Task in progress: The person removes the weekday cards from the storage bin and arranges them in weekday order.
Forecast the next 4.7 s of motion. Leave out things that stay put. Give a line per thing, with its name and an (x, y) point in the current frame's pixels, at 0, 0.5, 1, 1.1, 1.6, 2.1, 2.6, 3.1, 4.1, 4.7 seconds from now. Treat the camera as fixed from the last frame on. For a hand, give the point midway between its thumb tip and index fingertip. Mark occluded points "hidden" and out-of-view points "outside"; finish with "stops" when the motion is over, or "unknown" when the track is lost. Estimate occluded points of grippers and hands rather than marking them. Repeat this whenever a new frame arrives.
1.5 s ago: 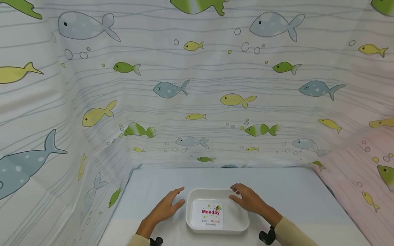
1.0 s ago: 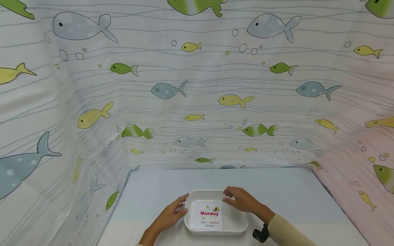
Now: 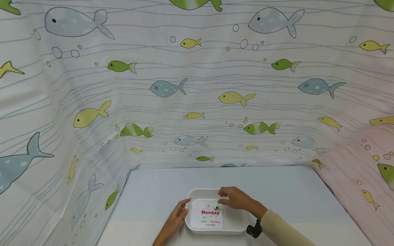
right hand: (215, 201) (215, 202) (213, 204) (212, 203) (211, 202) (210, 204) (209, 206) (209, 212) (209, 212) (209, 206)

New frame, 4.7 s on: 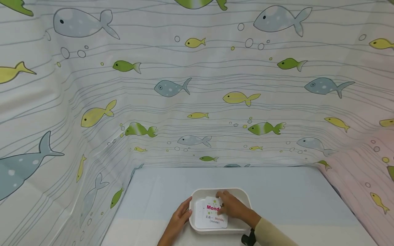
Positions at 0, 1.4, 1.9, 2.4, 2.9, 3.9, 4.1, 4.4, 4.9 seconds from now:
Monday card: (216, 211) (251, 181) (255, 179) (257, 183) stops
right hand: (213, 207) (251, 177) (257, 176) (259, 181) (257, 185) (248, 176) (240, 176) (228, 179) (213, 193)

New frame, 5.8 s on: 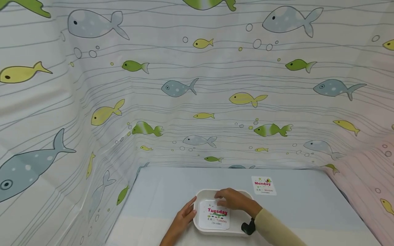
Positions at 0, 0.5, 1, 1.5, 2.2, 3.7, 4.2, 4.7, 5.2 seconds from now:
Tuesday card: (217, 215) (217, 215) (217, 215) (217, 215) (217, 214) (218, 214) (222, 208) (229, 204) (235, 198)
right hand: (212, 204) (213, 205) (213, 205) (212, 207) (212, 214) (211, 207) (216, 202) (224, 199) (233, 193)

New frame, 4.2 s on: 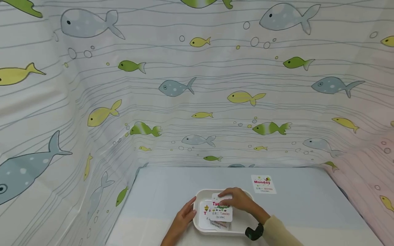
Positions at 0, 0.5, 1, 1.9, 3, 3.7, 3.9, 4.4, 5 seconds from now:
Tuesday card: (222, 208) (228, 204) (234, 197) (268, 186) (284, 182) stops
right hand: (215, 202) (223, 199) (233, 193) (269, 181) (287, 178) (286, 180) (284, 182) (283, 185) (283, 185)

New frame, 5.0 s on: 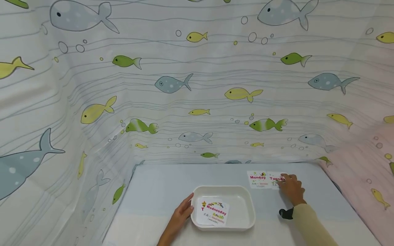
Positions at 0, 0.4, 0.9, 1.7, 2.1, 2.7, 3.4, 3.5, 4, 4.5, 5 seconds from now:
right hand: (279, 181) (280, 178) (256, 178) (220, 195) (218, 200) (213, 196) (210, 202) (210, 202) (208, 201) (207, 208) (207, 208)

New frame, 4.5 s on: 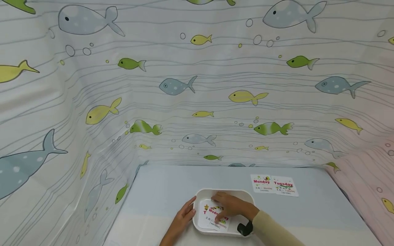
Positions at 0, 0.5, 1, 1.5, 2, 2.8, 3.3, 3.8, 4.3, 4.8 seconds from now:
Wednesday card: (217, 217) (218, 216) (217, 216) (218, 216) (218, 217) (218, 217) (217, 214) (223, 211) (237, 201) (252, 197)
right hand: (209, 211) (209, 211) (210, 215) (213, 217) (214, 217) (212, 217) (210, 210) (216, 204) (233, 196) (249, 191)

